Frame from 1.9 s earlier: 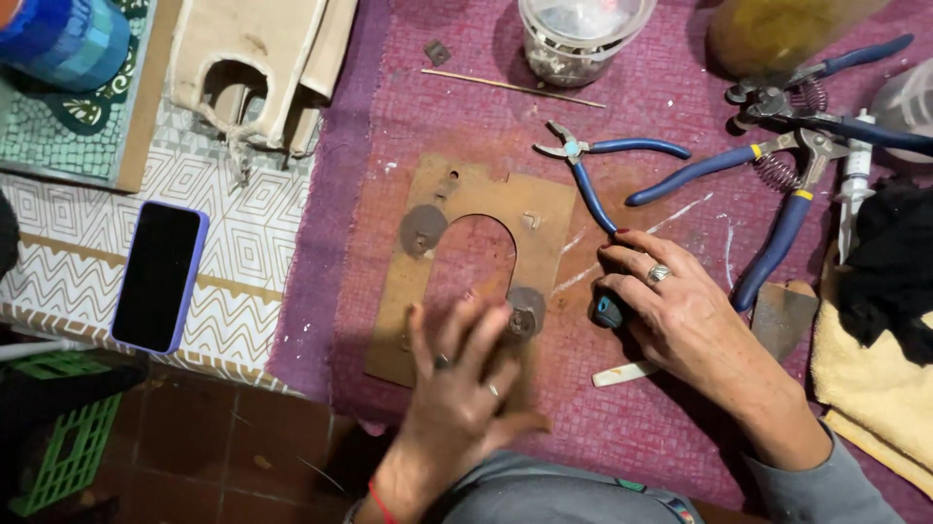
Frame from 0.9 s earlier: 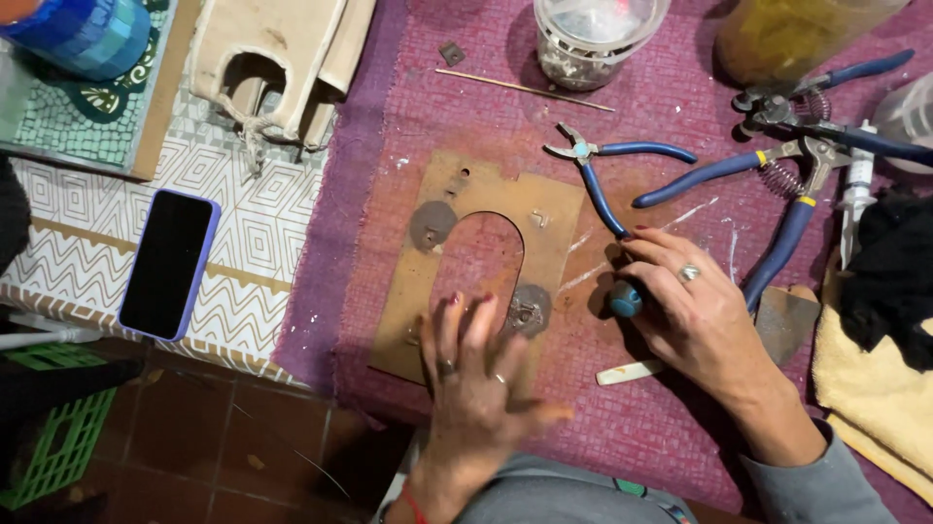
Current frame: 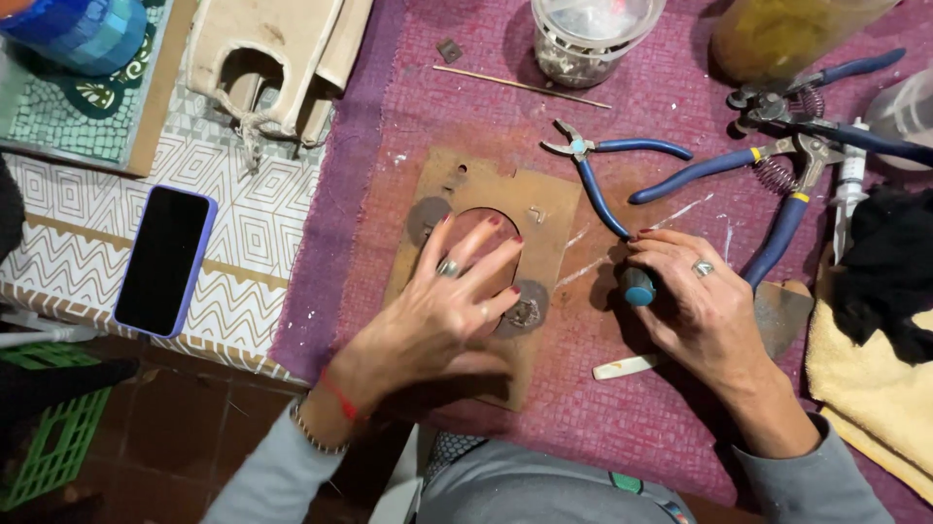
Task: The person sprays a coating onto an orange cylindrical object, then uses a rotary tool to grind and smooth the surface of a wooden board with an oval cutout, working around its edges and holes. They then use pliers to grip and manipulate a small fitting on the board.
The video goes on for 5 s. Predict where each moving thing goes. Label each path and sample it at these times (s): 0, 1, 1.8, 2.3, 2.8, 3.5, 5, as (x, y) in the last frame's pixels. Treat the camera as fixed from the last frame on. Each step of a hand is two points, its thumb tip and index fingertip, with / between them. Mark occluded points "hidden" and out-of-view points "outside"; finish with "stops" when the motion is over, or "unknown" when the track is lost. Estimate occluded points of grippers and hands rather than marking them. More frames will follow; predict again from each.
blue and black handled screwdriver: (636, 287) (630, 291) (680, 271) (675, 276) stops
left hand: (510, 373)/(514, 298) (539, 332)/(539, 315) (513, 347)/(517, 315) (548, 304)/(536, 302) (514, 336)/(511, 328) (532, 311)/(527, 308) (538, 325)/(527, 325)
right hand: (634, 295)/(632, 256) (621, 292)/(624, 260) (663, 277)/(691, 245) (655, 285)/(679, 254) (655, 285)/(680, 254) (655, 287)/(680, 257) (653, 289)/(679, 262)

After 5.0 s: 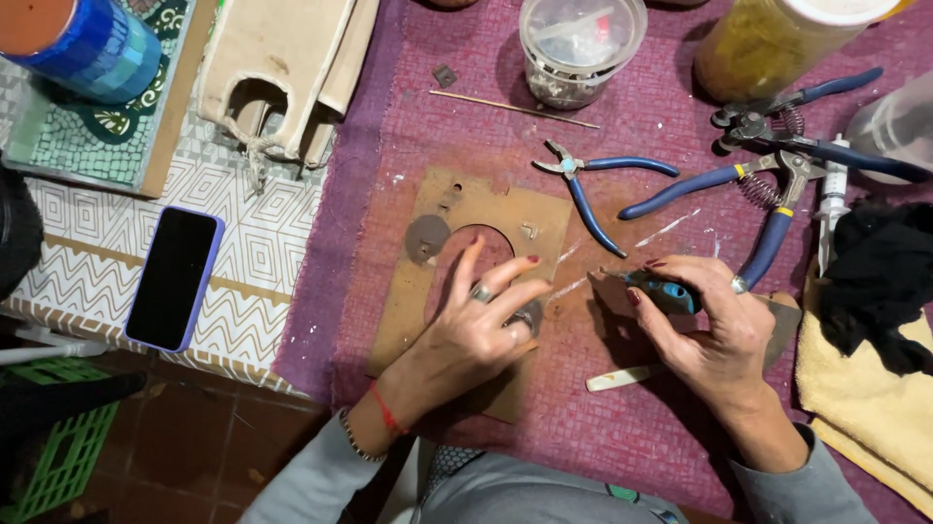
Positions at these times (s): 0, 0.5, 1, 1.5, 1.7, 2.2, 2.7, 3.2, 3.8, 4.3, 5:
left hand: (530, 335)/(518, 335) (518, 333)/(512, 326) (505, 335)/(507, 325) (532, 339)/(516, 340) (541, 323)/(527, 329) (513, 329)/(519, 318) (516, 345)/(510, 336) (523, 316)/(516, 314) (532, 338)/(520, 333) (534, 371)/(509, 326) (533, 343)/(531, 328)

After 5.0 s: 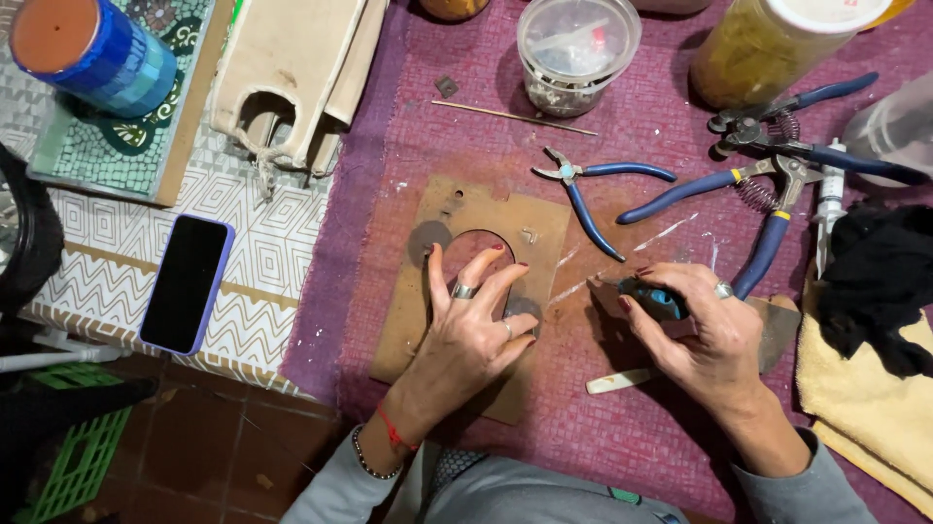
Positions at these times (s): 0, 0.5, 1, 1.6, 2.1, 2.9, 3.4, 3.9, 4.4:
brown wooden board with oval cutout: (472, 294) (472, 294) (472, 294) (472, 294) (473, 296) (484, 280) (493, 280) stops
blue and black handled screwdriver: (646, 294) (645, 296) (645, 297) (617, 328) (610, 234) (626, 294) (594, 287) (597, 288) (590, 285)
left hand: (531, 340)/(529, 326) (510, 364)/(506, 357) (535, 397)/(520, 359) (483, 424)/(476, 365) (468, 403)/(474, 369) (583, 418)/(571, 369) (595, 431)/(576, 354) (595, 400)/(570, 335) (588, 390)/(567, 346)
right hand: (635, 307)/(651, 276) (632, 307)/(649, 275) (632, 308)/(648, 278) (615, 344)/(597, 305) (604, 255)/(607, 223) (621, 319)/(615, 305) (607, 301)/(598, 283) (597, 299)/(616, 289) (591, 303)/(609, 286)

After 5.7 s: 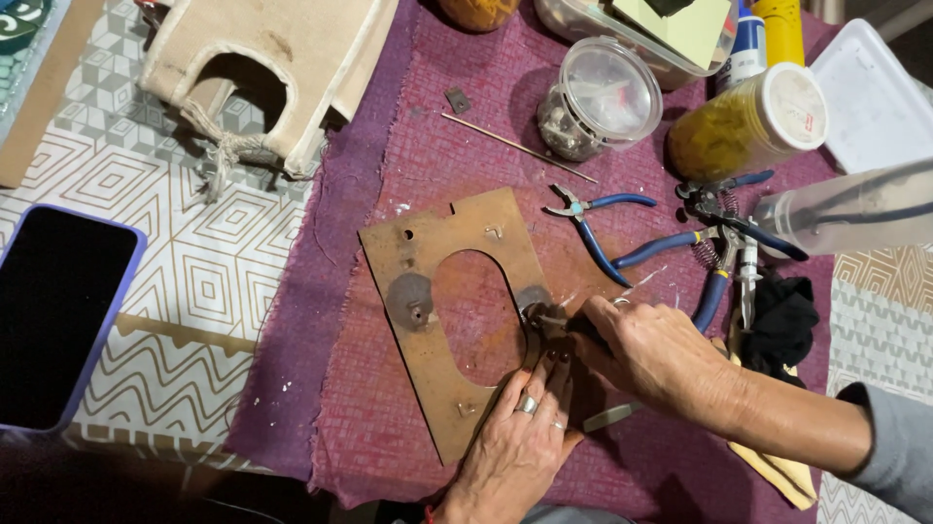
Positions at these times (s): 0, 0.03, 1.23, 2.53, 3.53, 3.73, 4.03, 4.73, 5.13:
blue and black handled screwdriver: (580, 326) (580, 326) (558, 315) stops
left hand: (578, 437)/(557, 411) (578, 436)/(557, 411) (557, 422)/(564, 371) (554, 432)/(549, 439) (561, 428)/(557, 407) (561, 425)/(558, 391) (556, 424)/(554, 386) (559, 427)/(554, 382) (554, 433)/(554, 398)
right hand: (586, 352)/(605, 328) (585, 352)/(604, 328) (558, 323)/(597, 343) (559, 327)/(596, 335) stops

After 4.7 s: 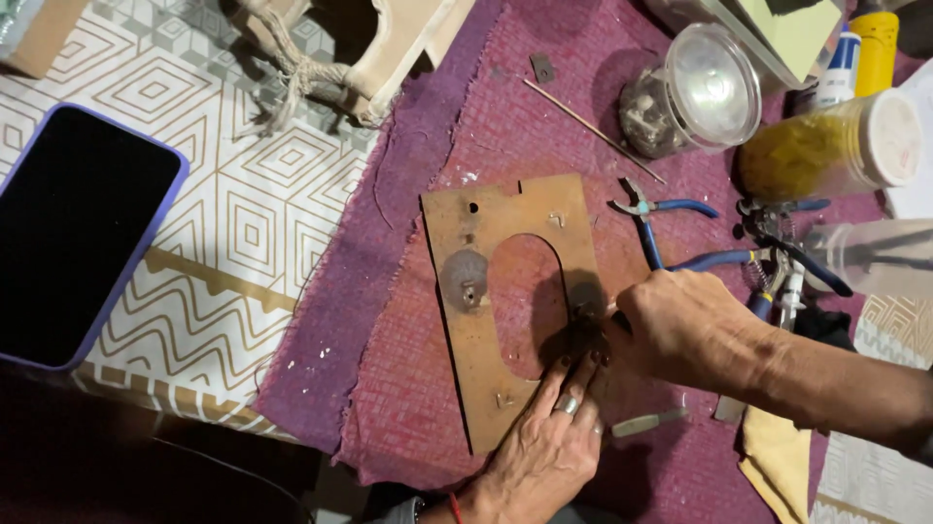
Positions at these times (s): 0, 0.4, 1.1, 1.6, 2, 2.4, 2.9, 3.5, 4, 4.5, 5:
brown wooden board with oval cutout: (528, 307) (528, 305) (523, 301) (527, 305) (527, 301) (526, 303) (526, 301) (529, 298) (525, 296) (548, 298) (525, 322)
blue and black handled screwdriver: (615, 317) (616, 311) (608, 311) (615, 310) (613, 305) (612, 308) (612, 313) (612, 325) (672, 327) (663, 362) (703, 347)
left hand: (598, 425)/(598, 379) (591, 430)/(595, 395) (605, 422)/(610, 367) (609, 427)/(608, 374) (608, 428)/(613, 373) (615, 429)/(610, 370) (607, 426)/(613, 373) (594, 429)/(609, 374) (598, 426)/(608, 385) (528, 446)/(556, 394) (581, 450)/(586, 389)
right hand: (616, 329)/(649, 335) (620, 324)/(641, 336) (604, 313)/(636, 351) (613, 318)/(654, 340) (615, 317)/(655, 340) (611, 318)/(657, 342) (607, 320)/(656, 342) (637, 320)/(647, 331) (674, 361)/(687, 348) (651, 388)/(635, 383) (694, 376)/(687, 372)

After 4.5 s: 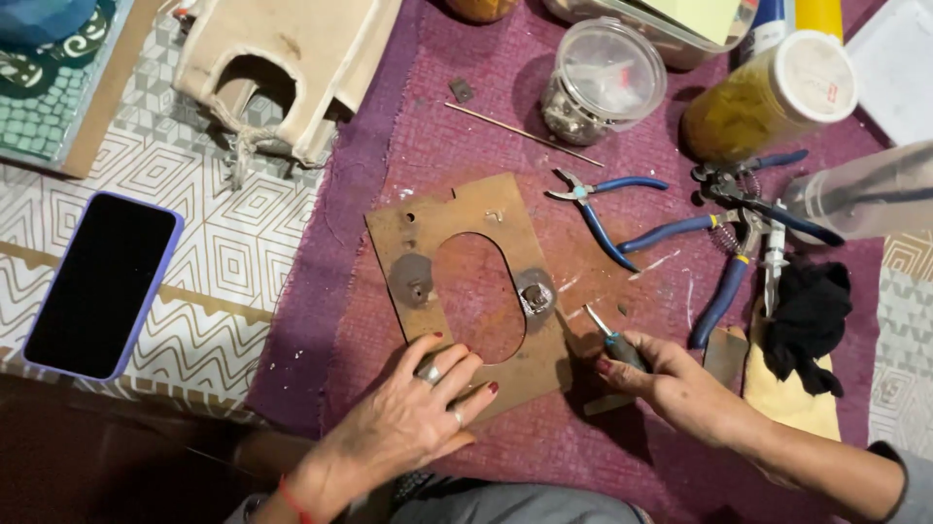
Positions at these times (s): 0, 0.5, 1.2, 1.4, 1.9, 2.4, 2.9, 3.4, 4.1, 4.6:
brown wooden board with oval cutout: (478, 297) (456, 320) (466, 316) (467, 314) (474, 314) stops
blue and black handled screwdriver: (617, 345) (641, 323) (562, 279) (553, 274) (548, 268) (541, 271) (517, 270) stops
left hand: (474, 433)/(491, 382) (526, 433)/(516, 374) (553, 413)/(538, 361) (550, 418)/(533, 361) (547, 414)/(536, 363) (531, 405)/(529, 362) (538, 410)/(531, 385) (539, 405)/(532, 361) (540, 405)/(531, 360) (538, 407)/(535, 371)
right hand: (606, 371)/(594, 369) (635, 353)/(632, 350) (557, 297)/(590, 290) (544, 293)/(579, 288) (535, 281)/(573, 284) (532, 282)/(573, 294) (515, 270)/(552, 298) (510, 269)/(545, 294) (525, 273)/(567, 283) (526, 273)/(563, 285)

